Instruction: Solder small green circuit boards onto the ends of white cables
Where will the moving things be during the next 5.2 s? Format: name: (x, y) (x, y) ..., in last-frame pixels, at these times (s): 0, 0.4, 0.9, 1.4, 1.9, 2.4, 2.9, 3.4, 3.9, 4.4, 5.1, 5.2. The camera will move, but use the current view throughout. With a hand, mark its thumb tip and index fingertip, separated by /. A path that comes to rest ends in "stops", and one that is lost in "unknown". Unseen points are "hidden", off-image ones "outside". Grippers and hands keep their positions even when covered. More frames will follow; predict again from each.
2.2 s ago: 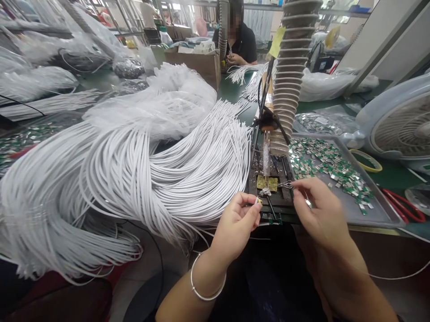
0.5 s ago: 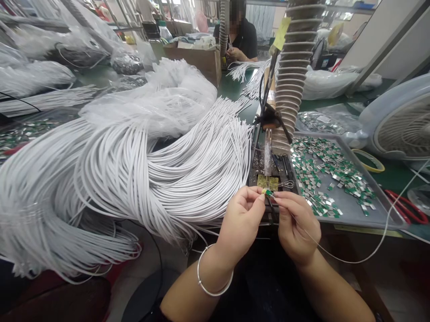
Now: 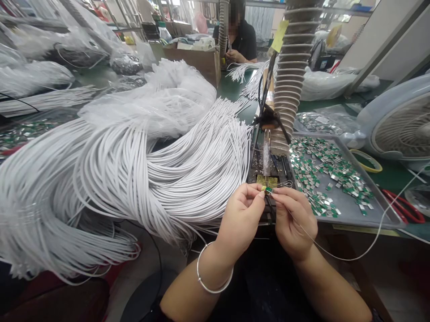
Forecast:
thin solder wire: (353, 259) (353, 258) (351, 257) (352, 258) (355, 265) (359, 265) (351, 249) (351, 254) (352, 255) (359, 270) (394, 281) (395, 268)
small green circuit board: (269, 190) (270, 188) (269, 187) (266, 191) (266, 197) (266, 190) (266, 185) (265, 183) (264, 184) (262, 198) hidden hidden
white cable: hidden hidden hidden hidden hidden hidden (252, 200) (252, 200) (251, 200) (249, 212) (210, 241) (200, 235)
left hand: (265, 192)/(262, 201) (265, 190)/(262, 199) (266, 189)/(262, 198) (264, 193)/(261, 201) (266, 198)/(268, 205) (265, 197)/(263, 203) (265, 191)/(263, 195) (265, 191)/(265, 195) (264, 192)/(263, 197) (259, 208)/(262, 211) (253, 245)/(263, 243) (242, 234)/(252, 230)
right hand: (278, 203)/(271, 197) (277, 201)/(271, 195) (277, 201)/(270, 193) (280, 203)/(271, 195) (276, 201)/(269, 198) (283, 203)/(279, 194) (277, 199)/(270, 194) (277, 200)/(270, 195) (276, 201)/(269, 196) (279, 214)/(270, 207) (327, 219)/(322, 216) (335, 212)/(330, 208)

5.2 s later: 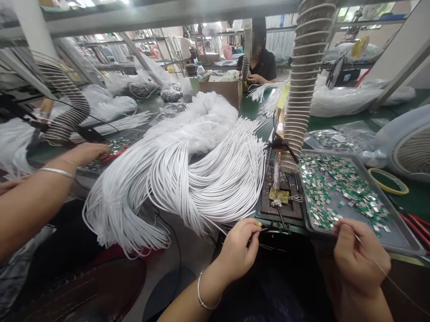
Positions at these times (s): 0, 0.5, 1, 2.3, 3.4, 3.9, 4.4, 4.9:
thin solder wire: (393, 283) (334, 236) hidden (343, 276) outside (393, 300) (411, 307) outside
bunch of white cables: hidden hidden (242, 217) (237, 164) hidden hidden (330, 256) (332, 254)
left hand: (255, 235)/(263, 232) (246, 199)/(250, 196) (242, 185)/(245, 181) (242, 128)/(245, 128) unknown
right hand: (340, 226)/(335, 221) (326, 223)/(323, 223) (326, 226)/(322, 225) (320, 229)/(317, 227) (340, 245)/(314, 233) (323, 247)/(301, 233) (340, 262)/(304, 238) (365, 270)/(335, 237)

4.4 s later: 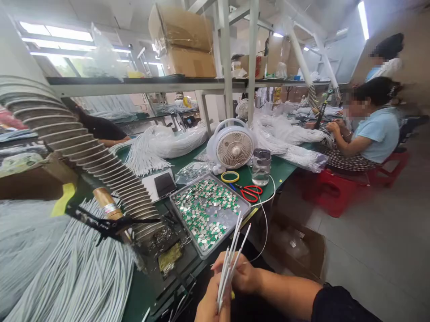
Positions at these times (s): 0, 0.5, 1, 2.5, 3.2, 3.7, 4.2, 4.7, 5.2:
thin solder wire: (265, 246) (261, 227) (243, 222) (250, 249) (247, 273) (248, 286) (251, 288) (250, 286) (246, 278)
bunch of white cables: (227, 268) (226, 266) (214, 276) outside outside (162, 321) (164, 321) (172, 319) (174, 317)
left hand: (238, 283)/(241, 286) (227, 280)/(234, 281) (221, 290)/(222, 300) outside/(156, 318) (184, 310)/(186, 304) (178, 303)/(186, 300) (177, 307)/(184, 303) (180, 305)/(197, 308) (184, 304)/(200, 316)
right hand: (228, 269)/(212, 274) (238, 256)/(224, 248) (224, 232)/(223, 244) (222, 241)/(220, 245) (194, 310)/(193, 321) (192, 315)/outside (193, 313)/outside (191, 309)/(189, 320) (192, 300)/(193, 312)

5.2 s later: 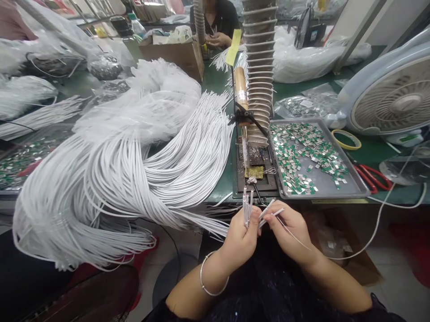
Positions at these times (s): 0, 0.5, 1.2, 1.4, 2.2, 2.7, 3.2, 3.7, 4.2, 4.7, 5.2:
thin solder wire: (346, 258) (348, 248) (342, 242) (341, 241) (336, 238) (339, 237) (337, 227) (340, 230) (346, 250) (374, 240) (381, 201)
bunch of white cables: (248, 210) (254, 215) (250, 211) (249, 211) (248, 206) (249, 207) (254, 211) (254, 210) (245, 206) (234, 200) (233, 190)
white cable: hidden (276, 210) (262, 211) (268, 213) (266, 212) (266, 211) (270, 216) (268, 213) (261, 209) (248, 201) hidden
left hand: (258, 211)/(262, 226) (269, 218)/(264, 224) (268, 214)/(264, 220) (270, 217)/(263, 222) (266, 212)/(263, 223) (265, 211)/(260, 223) (271, 217)/(263, 225) (269, 216)/(263, 225) (261, 211)/(256, 220) (252, 201)/(247, 207) (252, 191)/(247, 198)
right hand: (266, 214)/(264, 222) (274, 210)/(267, 209) (270, 213)/(262, 212) (276, 208)/(270, 207) (272, 209)/(270, 214) (271, 207)/(268, 211) (272, 209)/(273, 216) (269, 206)/(275, 216) (286, 210)/(278, 198) (304, 197)/(297, 193) (295, 175)/(292, 173)

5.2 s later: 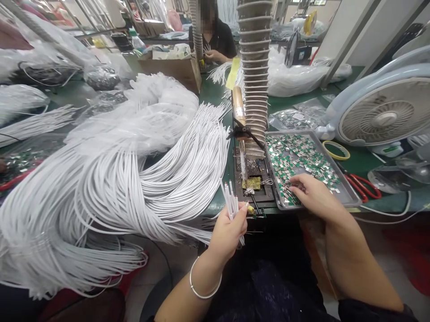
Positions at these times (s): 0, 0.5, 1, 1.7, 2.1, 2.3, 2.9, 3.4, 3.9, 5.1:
thin solder wire: (373, 211) (356, 249) (332, 252) (328, 249) (313, 258) (329, 247) (317, 237) (315, 236) (316, 236) (321, 238)
bunch of white cables: (232, 202) (232, 199) (233, 198) (230, 197) (231, 197) (232, 196) (230, 194) (229, 192) (228, 189) (230, 197)
small green circuit board: (288, 187) (277, 197) (254, 201) (250, 197) (250, 197) (251, 197) (251, 195) (249, 192) (248, 190) (252, 203)
left hand: (251, 204)/(246, 211) (250, 200)/(247, 206) (250, 202)/(252, 204) (245, 200)/(245, 201) (246, 200)/(246, 202) (247, 198)/(248, 201) (246, 198)/(247, 199) (245, 194)/(245, 196) (245, 192)/(244, 194) (248, 203)/(247, 208)
right hand: (292, 186)/(289, 183) (285, 193)/(282, 195) (261, 201)/(260, 201) (270, 220)/(257, 203) (261, 227)/(248, 222) (268, 215)/(261, 203) (263, 209)/(253, 205) (260, 206)/(251, 201) (259, 203)/(250, 198) (260, 203)/(253, 199)

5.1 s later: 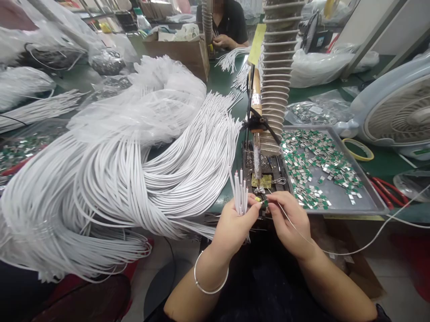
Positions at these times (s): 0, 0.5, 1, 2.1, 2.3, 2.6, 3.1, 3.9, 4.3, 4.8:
thin solder wire: (349, 253) (351, 257) (347, 256) (344, 245) (338, 238) (345, 240) (338, 235) (337, 237) (339, 238) (362, 290)
bunch of white cables: (240, 195) (243, 194) (242, 194) (241, 190) (241, 189) (241, 184) (238, 182) (237, 186) (241, 196) (222, 199)
small green circuit board: (264, 204) (262, 206) (261, 203) (261, 193) (260, 192) (259, 188) (257, 186) (257, 189) (260, 197) (266, 217)
left hand: (260, 203)/(258, 208) (261, 207)/(259, 211) (259, 206)/(259, 212) (258, 200)/(257, 205) (258, 199)/(256, 204) (258, 195)/(257, 199) (255, 192)/(254, 198) (255, 195)/(254, 200) (259, 203)/(258, 210) (240, 196)/(241, 204)
right hand: (273, 205)/(266, 200) (273, 208)/(265, 207) (276, 210)/(264, 204) (277, 207)/(270, 202) (276, 207)/(269, 202) (275, 204)/(267, 198) (274, 201)/(265, 195) (272, 204)/(264, 199) (273, 209)/(262, 202) (274, 231)/(263, 224)

